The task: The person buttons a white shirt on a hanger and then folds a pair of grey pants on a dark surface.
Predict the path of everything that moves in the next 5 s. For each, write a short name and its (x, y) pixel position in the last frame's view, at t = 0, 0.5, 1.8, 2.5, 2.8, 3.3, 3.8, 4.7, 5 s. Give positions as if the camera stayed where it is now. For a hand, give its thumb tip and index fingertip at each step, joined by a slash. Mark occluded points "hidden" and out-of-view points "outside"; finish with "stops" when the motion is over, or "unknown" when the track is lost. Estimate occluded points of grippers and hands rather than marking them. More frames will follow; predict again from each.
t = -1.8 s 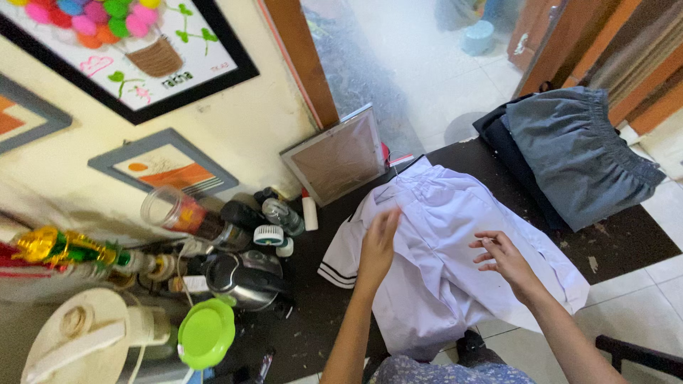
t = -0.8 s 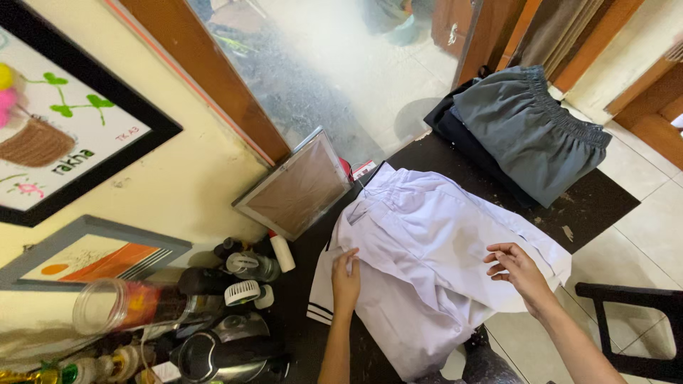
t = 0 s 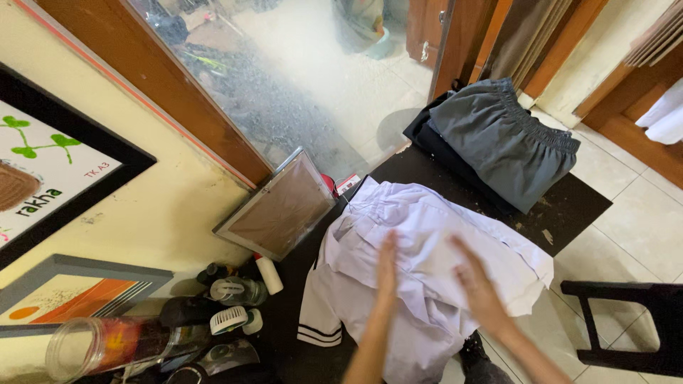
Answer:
white uniform shirt with shorts on a wire hanger: (416, 267) (416, 267) (415, 229) (413, 226) (419, 236) (431, 267) (471, 278) outside outside
left hand: (389, 242)/(395, 233) (400, 271)/(415, 257) (347, 216)/(338, 208) (349, 208)/(342, 210) (346, 221)/(336, 228) (351, 245)/(337, 262) (388, 248)/(364, 270) outside outside
right hand: (457, 269)/(452, 241) (463, 258)/(461, 234) (413, 168)/(412, 164) (419, 156)/(418, 164) (434, 158)/(432, 164) (476, 189)/(472, 192) (596, 218)/(582, 214) outside outside

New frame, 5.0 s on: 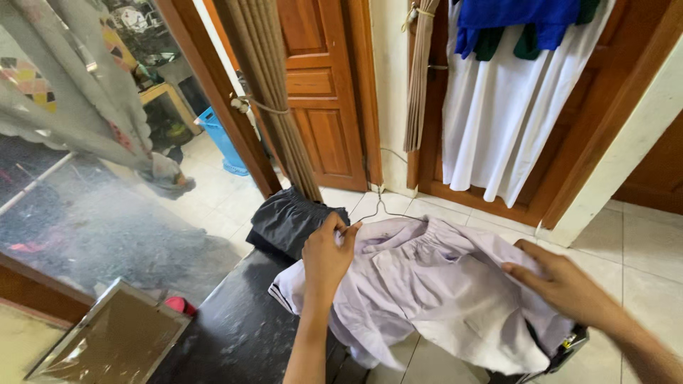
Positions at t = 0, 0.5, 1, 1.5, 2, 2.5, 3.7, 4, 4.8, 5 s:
white uniform shirt with shorts on a wire hanger: (432, 288) (436, 273) (310, 235) (221, 226) (179, 237) (203, 222) (366, 224) (433, 228) (472, 213) (470, 213)
left hand: (358, 224)/(341, 234) (371, 202)/(354, 214) (255, 185)/(237, 198) (137, 177)/(119, 194) (42, 175)/(23, 195) (48, 175)/(38, 194) (348, 148)/(328, 147) (382, 156)/(363, 141) (435, 147)/(422, 135) (412, 146)/(401, 137)
right hand: (502, 271)/(512, 248) (424, 274)/(445, 246) (397, 273)/(397, 266) (317, 282)/(327, 244) (308, 309)/(307, 281) (328, 244)/(327, 257) (394, 165)/(397, 142) (441, 153)/(436, 139) (490, 133)/(496, 112) (488, 129)/(500, 112)

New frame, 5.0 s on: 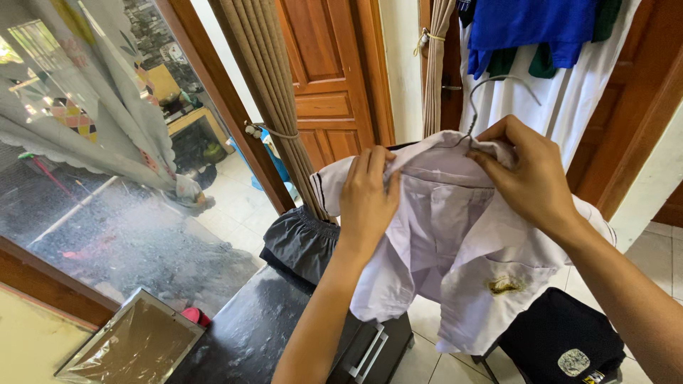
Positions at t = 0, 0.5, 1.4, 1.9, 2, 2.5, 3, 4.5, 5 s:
white uniform shirt with shorts on a wire hanger: (454, 235) (452, 235) (420, 249) (408, 209) (407, 205) (415, 224) (406, 198) (401, 200) (416, 185)
left hand: (400, 168)/(389, 159) (425, 161)/(407, 148) (398, 156)/(383, 151) (352, 136)/(341, 127) (351, 126)/(340, 120) (334, 133)/(322, 131) (327, 115)/(315, 112) (352, 119)/(343, 114) (383, 97)/(374, 91)
right hand: (473, 154)/(484, 138) (469, 158)/(485, 148) (454, 187)/(459, 178) (503, 149)/(502, 111) (526, 130)/(515, 103) (565, 149)/(598, 155) (612, 148)/(600, 160) (406, 178)/(425, 190) (461, 124)/(476, 103)

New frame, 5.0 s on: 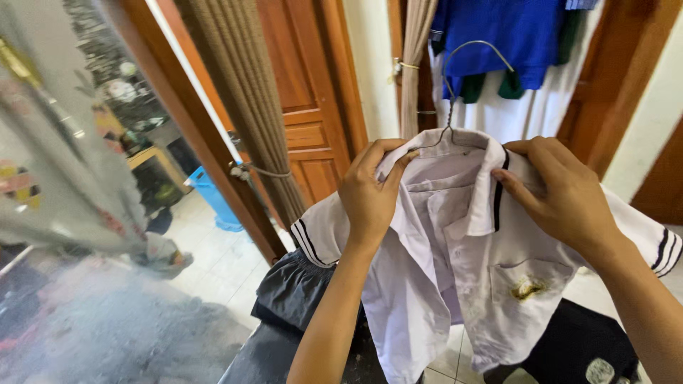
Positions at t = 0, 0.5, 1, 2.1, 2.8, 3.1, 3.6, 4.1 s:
white uniform shirt with shorts on a wire hanger: (459, 245) (516, 217) (566, 169) (530, 54) outside outside outside outside
left hand: (413, 153)/(401, 146) (478, 116)/(472, 106) (525, 108)/(522, 90) (513, 2)/(498, 10) outside outside outside outside
right hand: (497, 174)/(508, 150) (570, 126)/(590, 128) (609, 93)/(624, 88) outside outside outside outside outside

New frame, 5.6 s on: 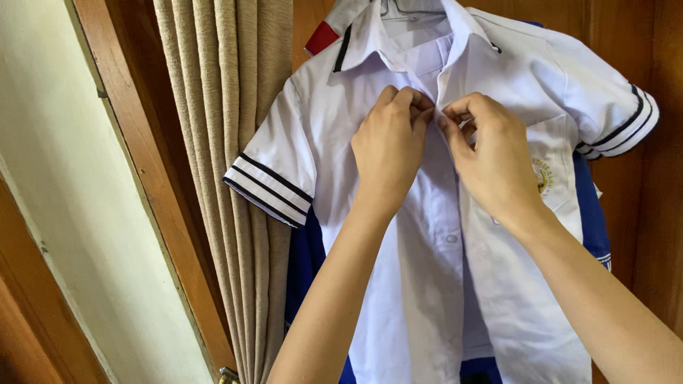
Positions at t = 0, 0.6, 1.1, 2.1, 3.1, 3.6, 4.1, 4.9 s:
left hand: (427, 114)/(422, 111) (435, 109)/(430, 112) (430, 102)/(429, 100) (416, 121)/(416, 119) (408, 118)/(405, 128) (405, 114)/(393, 130) (393, 121)/(391, 134) (250, 184)/(193, 194)
right hand: (442, 121)/(449, 117) (442, 101)/(449, 101) (447, 103)/(453, 101) (433, 114)/(432, 114) (412, 131)/(427, 117) (414, 124)/(424, 123) (414, 122)/(414, 125) (601, 95)/(623, 77)

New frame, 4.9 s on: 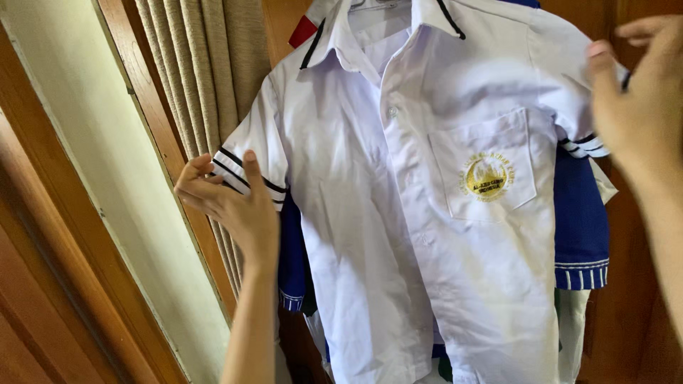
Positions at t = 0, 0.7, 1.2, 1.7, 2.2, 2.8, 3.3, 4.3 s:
left hand: (253, 152)/(206, 160) (226, 157)/(194, 146) (182, 154)/(162, 139) (328, 272)/(321, 257) (407, 286)/(410, 260) (435, 300)/(432, 293) (436, 307)/(432, 295) (438, 303)/(433, 300)
right hand: (598, 72)/(623, 54) (602, 70)/(587, 83) (607, 80)/(606, 84) (541, 217)/(549, 212) (443, 283)/(455, 260) (452, 301)/(461, 293) (452, 306)/(453, 296) (449, 307)/(446, 299)

